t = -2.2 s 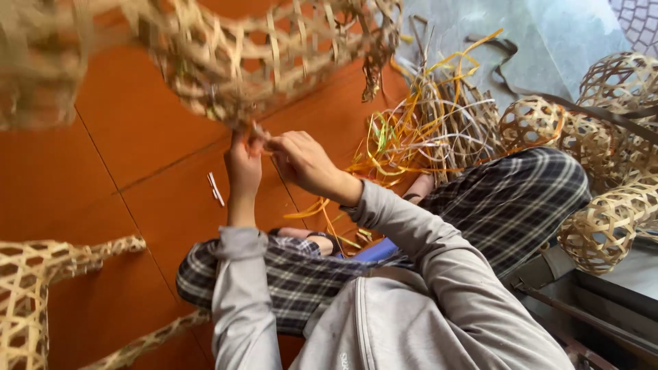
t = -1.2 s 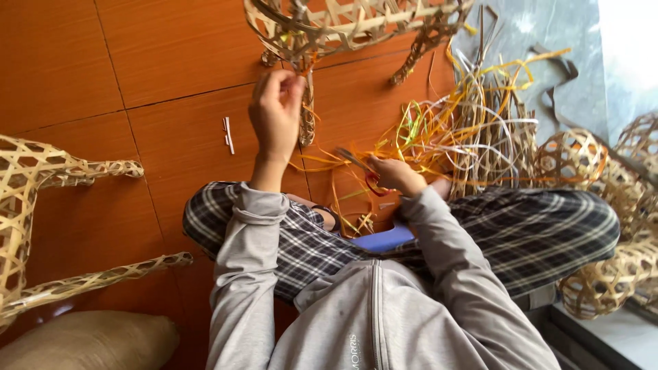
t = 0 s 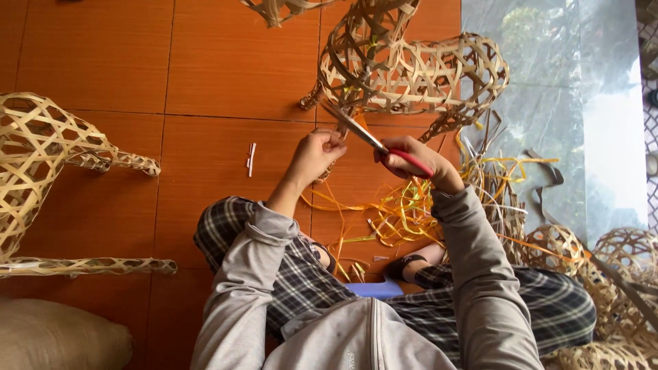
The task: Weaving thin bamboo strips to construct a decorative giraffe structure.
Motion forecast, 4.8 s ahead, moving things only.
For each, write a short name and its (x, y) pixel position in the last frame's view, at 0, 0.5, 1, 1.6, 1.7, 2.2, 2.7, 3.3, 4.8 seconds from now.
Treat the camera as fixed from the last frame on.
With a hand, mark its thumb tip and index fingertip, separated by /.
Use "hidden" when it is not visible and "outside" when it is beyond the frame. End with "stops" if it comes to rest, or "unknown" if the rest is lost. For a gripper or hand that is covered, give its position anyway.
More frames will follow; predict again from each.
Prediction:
woven bamboo giraffe figure: (406, 72) (406, 72) (403, 82) (408, 60) (406, 61) (404, 61) (381, 32) (406, 93) (387, 103)
red-handled scissors: (378, 146) (379, 218) (373, 222) stops
short orange tying strip: (342, 134) hidden hidden hidden hidden hidden hidden (328, 193) (328, 193)
left hand: (343, 151)/(339, 148) (338, 138)/(323, 113) (335, 135)/(331, 122) (340, 132)/(338, 126) (340, 132)/(338, 126) (340, 131)/(337, 125) (343, 123)/(339, 120) (333, 142)/(322, 115) (336, 113)/(330, 101)
right hand: (388, 165)/(379, 165) (372, 231)/(375, 220) (424, 143)/(444, 123) (418, 137)/(428, 133) (421, 137)/(428, 131) (429, 139)/(435, 133) (393, 162)/(400, 151) (383, 144)/(382, 128) (424, 75)/(442, 42)

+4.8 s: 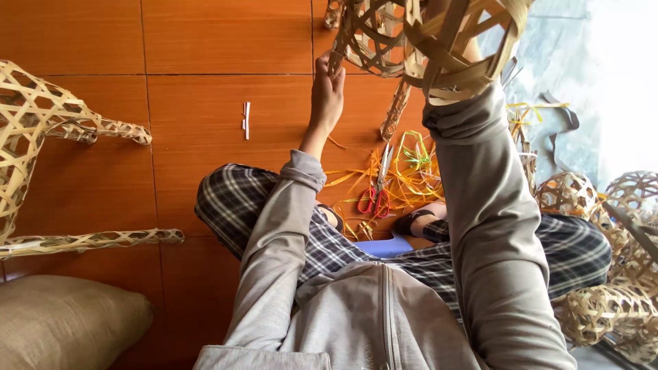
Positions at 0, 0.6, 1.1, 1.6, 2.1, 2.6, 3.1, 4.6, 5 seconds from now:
woven bamboo giraffe figure: (411, 39) (417, 44) (399, 16) outside outside outside outside outside outside
left hand: (341, 66)/(334, 53) (346, 53)/(338, 36) (343, 79)/(322, 39) (346, 64)/(317, 17) (376, 79)/(327, 7) (369, 75)/(330, 10) (372, 87)/(366, 34) (351, 87)/(362, 80) (359, 89)/(372, 82)
right hand: (448, 9)/outside (460, 32)/(472, 9) outside outside (447, 4)/outside (441, 19)/outside (382, 94)/(402, 54) (363, 193)/(376, 183) (368, 192)/(373, 192)

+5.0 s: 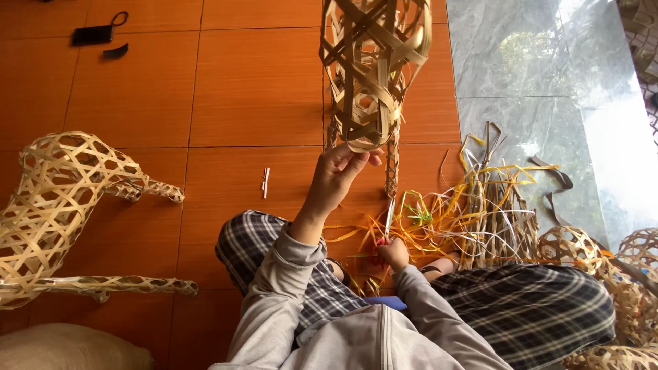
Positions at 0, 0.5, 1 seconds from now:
woven bamboo giraffe figure: (372, 74) (389, 69) (384, 83)
red-handled scissors: (386, 236) (392, 244) (439, 232)
left hand: (367, 155)/(379, 150) (376, 156)/(386, 149) (410, 189)/(415, 182)
right hand: (379, 247)/(384, 247) (392, 247)/(384, 248) (420, 254)/(429, 240)

